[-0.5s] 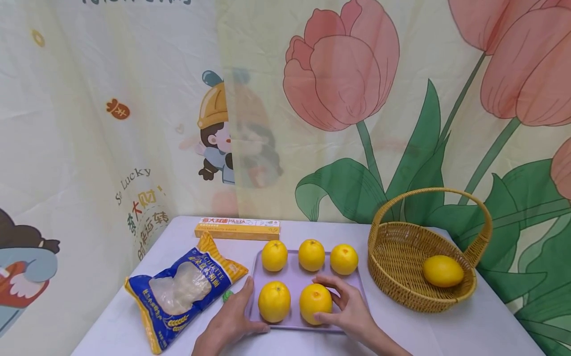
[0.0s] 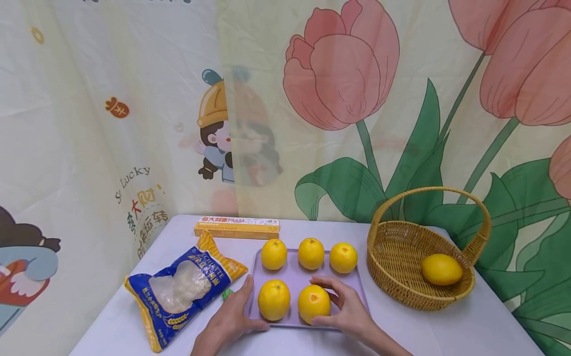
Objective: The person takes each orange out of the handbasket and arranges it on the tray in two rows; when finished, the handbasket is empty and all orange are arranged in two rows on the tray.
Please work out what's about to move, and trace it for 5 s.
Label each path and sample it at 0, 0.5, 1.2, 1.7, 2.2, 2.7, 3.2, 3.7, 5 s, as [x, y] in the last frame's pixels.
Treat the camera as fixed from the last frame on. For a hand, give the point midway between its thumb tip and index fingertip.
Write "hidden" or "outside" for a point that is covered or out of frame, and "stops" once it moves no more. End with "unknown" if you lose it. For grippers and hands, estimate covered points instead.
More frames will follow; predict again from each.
orange: [442, 269] [442, 269] [442, 269] [442, 269] [439, 271] [414, 251] [409, 246] [401, 248] [392, 238]
right hand: [309, 299] [328, 284] [406, 241] [409, 225] [411, 246] [406, 240] [409, 245] [397, 243] [390, 233]

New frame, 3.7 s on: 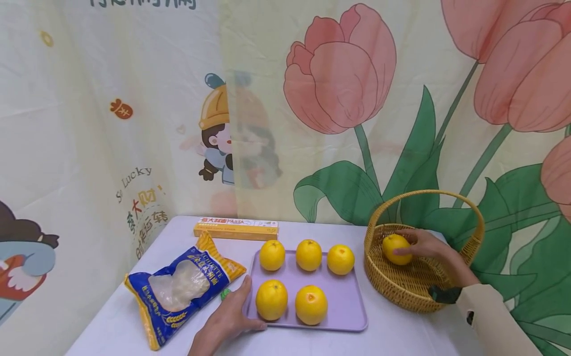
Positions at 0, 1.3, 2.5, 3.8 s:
orange: [397, 249] [389, 240] [379, 274] [349, 301]
right hand: [393, 246] [387, 235] [380, 268] [346, 294]

